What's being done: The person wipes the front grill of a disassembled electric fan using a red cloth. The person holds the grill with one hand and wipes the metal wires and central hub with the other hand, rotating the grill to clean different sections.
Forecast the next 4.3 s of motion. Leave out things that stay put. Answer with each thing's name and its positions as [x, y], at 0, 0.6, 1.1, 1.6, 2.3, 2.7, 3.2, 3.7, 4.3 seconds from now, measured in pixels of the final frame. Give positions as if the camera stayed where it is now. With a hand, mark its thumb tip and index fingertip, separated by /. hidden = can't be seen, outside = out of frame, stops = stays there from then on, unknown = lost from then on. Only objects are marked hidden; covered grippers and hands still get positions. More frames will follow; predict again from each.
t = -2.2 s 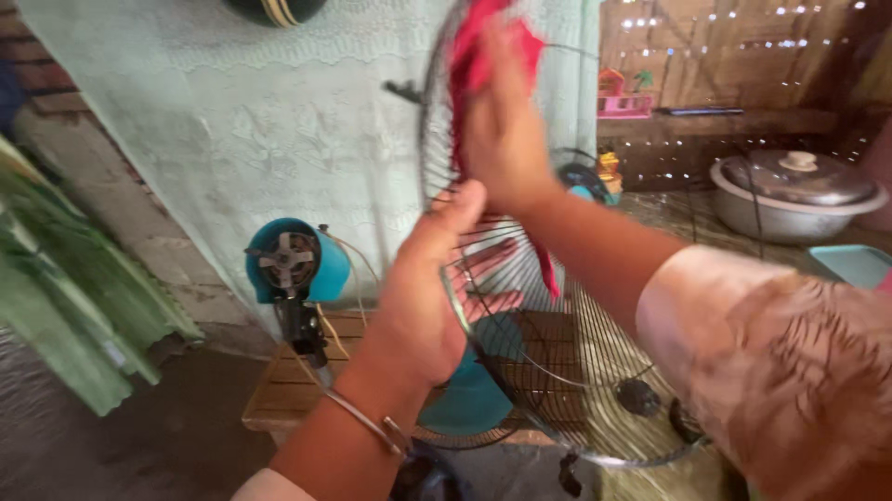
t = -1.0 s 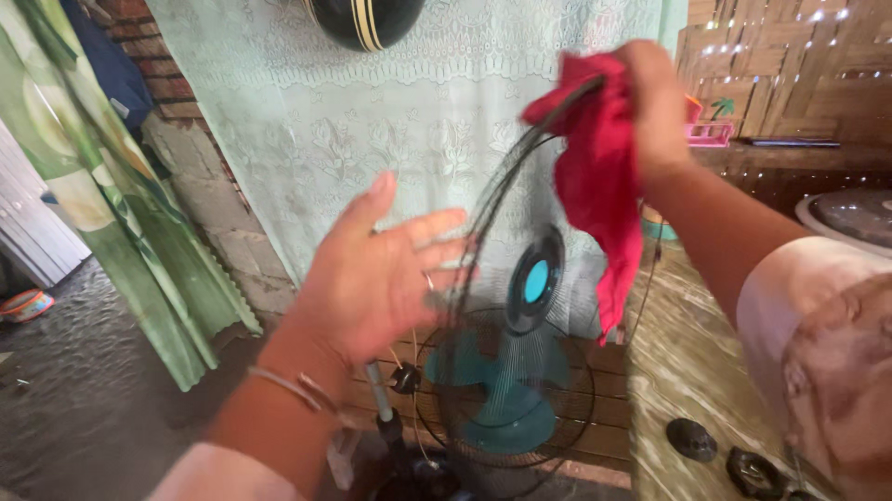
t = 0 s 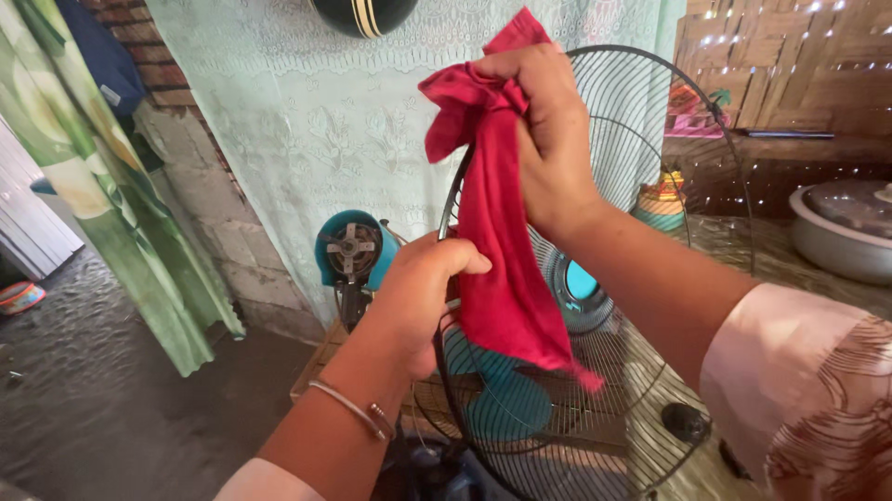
black wire fan grill with teal hub: [580, 281] [600, 285] [600, 288] [605, 233] [584, 294] [665, 285] [727, 284] [736, 244] [757, 240]
red cloth: [499, 209] [554, 210] [594, 203] [498, 217] [597, 203] [616, 209] [648, 168] [594, 197] [803, 85]
left hand: [476, 259]/[484, 250] [486, 263]/[498, 244] [473, 276]/[488, 239] [439, 193]/[475, 195] [438, 254]/[466, 274] [486, 236]/[525, 260] [547, 227]/[576, 245] [539, 181]/[600, 194] [681, 205]/[676, 194]
right hand: [504, 111]/[483, 77] [527, 120]/[543, 45] [618, 93]/[637, 23] [472, 261]/[463, 199] [614, 130]/[603, 129] [593, 257]/[597, 224] [636, 216]/[657, 169] [547, 290]/[544, 226] [868, 49]/[809, 45]

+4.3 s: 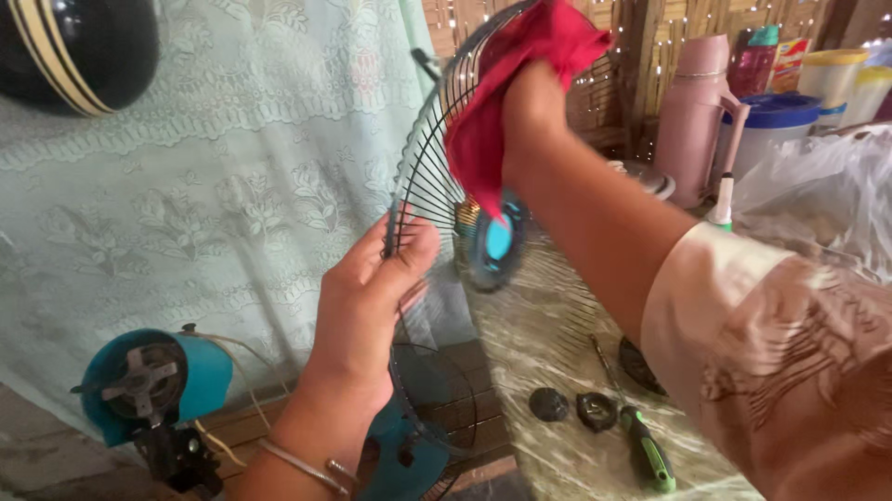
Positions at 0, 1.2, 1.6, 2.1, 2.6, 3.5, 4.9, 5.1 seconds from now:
black wire fan grill with teal hub: [498, 239] [432, 302] [440, 323] [458, 319] [481, 301] [484, 288] [463, 263] [473, 250]
red cloth: [502, 90] [422, 322] [459, 228] [462, 321] [463, 296] [458, 271] [450, 222] [425, 195]
left hand: [425, 231]/[430, 213] [353, 250]/[389, 265] [349, 275]/[386, 302] [371, 291]/[370, 295] [388, 282]/[389, 288] [389, 273]/[394, 287] [401, 245]/[391, 243] [434, 248]/[413, 238]
right hand: [529, 59]/[494, 58] [434, 329]/[413, 303] [464, 217]/[471, 183] [458, 340]/[454, 318] [447, 336]/[436, 316] [447, 340]/[417, 299] [467, 210]/[452, 205] [424, 169]/[410, 179]

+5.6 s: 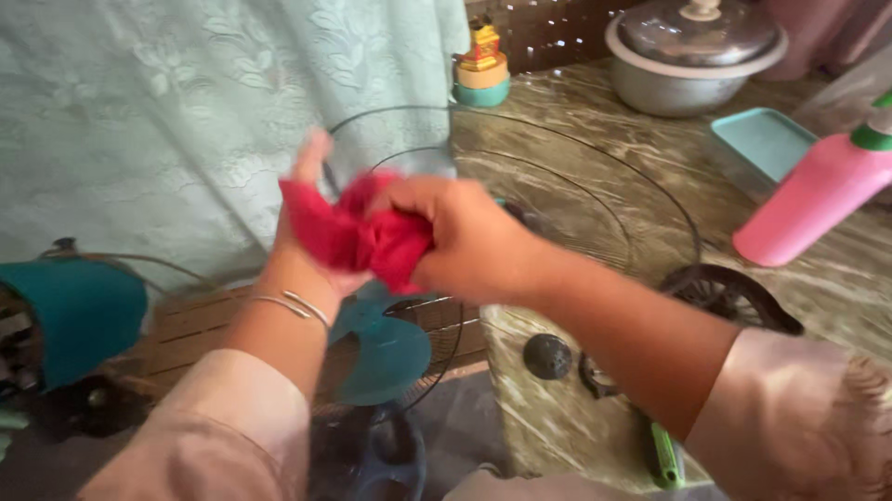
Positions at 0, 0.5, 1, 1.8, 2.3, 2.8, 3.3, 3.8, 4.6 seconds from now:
black wire fan grill with teal hub: [509, 212] [444, 195] [435, 207] [439, 217] [441, 225] [438, 232] [424, 227] [459, 234] [455, 223]
red cloth: [360, 234] [672, 162] [590, 214] [590, 214] [590, 214] [590, 214] [606, 204] [635, 206] [607, 207]
black round fan blade cap: [548, 356] [548, 356] [548, 356] [611, 295] [672, 283] [705, 287] [720, 293] stops
green and black screwdriver: [663, 445] [663, 445] [663, 445] [727, 431] [775, 415] hidden hidden hidden hidden
black round vented motor cover: [725, 303] [725, 303] [725, 303] [736, 301] [814, 313] [855, 323] [870, 283] stops
pink spray bottle: [815, 195] [815, 195] [815, 195] [815, 195] [815, 195] [815, 195] [799, 173] [756, 136] [746, 143]
left hand: [309, 138]/[372, 173] [292, 227]/[334, 240] [286, 235]/[333, 252] [286, 241]/[336, 251] [284, 244]/[320, 256] [284, 249]/[305, 258] [269, 242]/[307, 245] [313, 244]/[350, 253] [315, 220]/[330, 234]
right hand: [401, 270]/[372, 229] [708, 157]/[740, 139] [568, 284]/[582, 239] [611, 318]/[609, 276] [672, 301]/[673, 260] [705, 303]/[715, 260] [628, 216]/[662, 169] [705, 181]/[805, 154] [617, 237]/[627, 174]

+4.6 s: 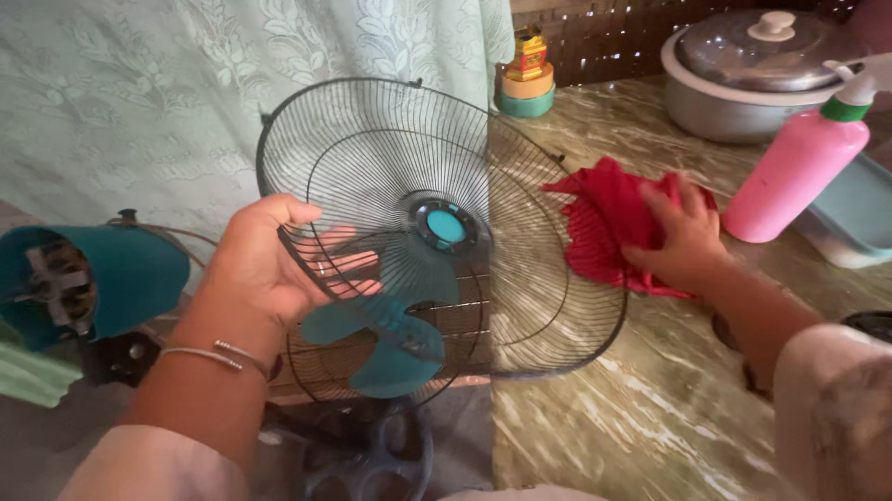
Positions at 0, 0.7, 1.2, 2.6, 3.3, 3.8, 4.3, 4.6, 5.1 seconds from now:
black wire fan grill with teal hub: [445, 225] [458, 190] [475, 162] [448, 142] [467, 150] [464, 153] [451, 150] [455, 155] [444, 152]
red cloth: [624, 225] [527, 148] [460, 58] outside [524, 201] [553, 210] [564, 192] [510, 223] [361, 130]
left hand: [307, 209]/[329, 224] [334, 136]/[347, 126] [365, 84]/[378, 80] [362, 92]/[377, 71] [350, 104]/[368, 55] [347, 112]/[369, 52] [349, 147]/[367, 63] [358, 113]/[368, 78] [348, 53]/[381, 77]
right hand: [631, 258]/[649, 193] [585, 120]/[578, 102] [417, 137]/[416, 73] [480, 55]/[480, 12] [496, 247]/[501, 200] [525, 246]/[533, 208] [518, 231]/[547, 184] [472, 272]/[473, 236] [341, 177]/[347, 150]

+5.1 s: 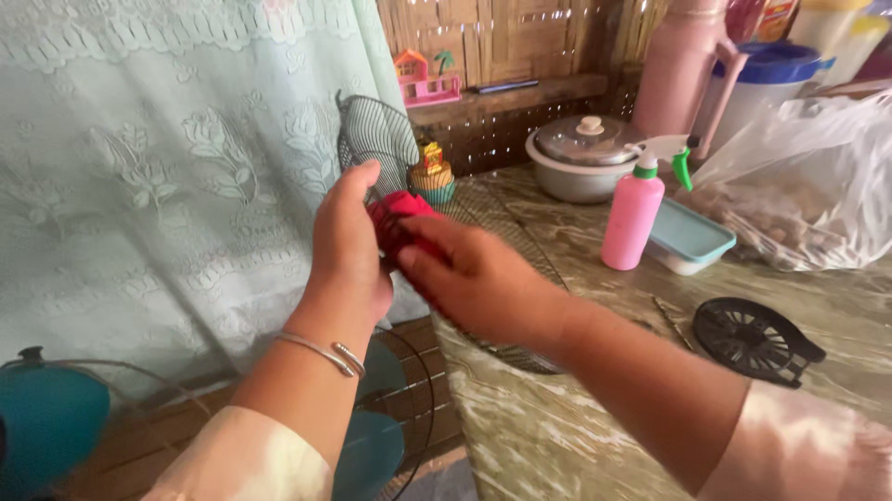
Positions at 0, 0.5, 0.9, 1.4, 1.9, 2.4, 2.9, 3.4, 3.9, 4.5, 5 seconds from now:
black wire fan grill with teal hub: [446, 230] [448, 200] [449, 190] [436, 217] [451, 221] [465, 207] [476, 207] [472, 200] [456, 195] [464, 211] [462, 222]
red cloth: [404, 220] [582, 124] [604, 244] [587, 121] outside outside outside [534, 23] outside [547, 51] [583, 89]
left hand: [368, 165]/[384, 179] [290, 267]/[316, 283] [231, 228]/[257, 236] [261, 96]/[289, 143] outside/[389, 41] outside/[410, 64] outside/[421, 1] outside/[395, 47] outside/[389, 70] [413, 38]/[355, 92] [397, 47]/[341, 103]
right hand: [401, 257]/[388, 237] [650, 61]/[612, 54] [661, 202]/[639, 201] [628, 89]/[633, 74] [425, 74]/[414, 21] outside [452, 20]/outside outside [475, 10]/outside outside [605, 53]/[603, 38]

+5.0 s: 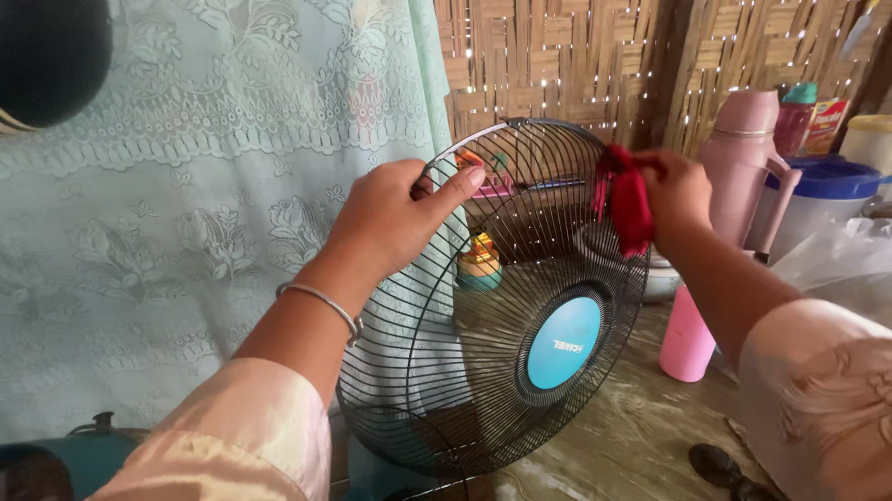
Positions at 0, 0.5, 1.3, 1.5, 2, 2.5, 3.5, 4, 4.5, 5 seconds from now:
black wire fan grill with teal hub: [516, 317] [507, 321] [469, 325] [478, 314] [521, 335] [501, 327] [507, 326] stops
red cloth: [627, 199] [607, 181] [639, 266] [641, 217] [599, 179] [549, 233] [565, 192] [547, 171] [592, 184] [584, 179]
left hand: [481, 181]/[424, 216] [479, 184]/[425, 222] [319, 234]/[289, 288] [297, 216]/[295, 255] [541, 176]/[495, 176] [501, 187]/[467, 145] [530, 217]/[477, 134] [530, 229]/[499, 168] [532, 228]/[495, 162] [532, 223]/[495, 157]
right hand: [648, 171]/[645, 158] [533, 144]/[500, 113] [630, 197]/[620, 215] [602, 142]/[611, 156] [529, 115]/[539, 113] [482, 147]/[456, 107] [520, 108]/[535, 91] [488, 120]/[499, 126] [549, 128]/[537, 124] [524, 116]/[511, 113]

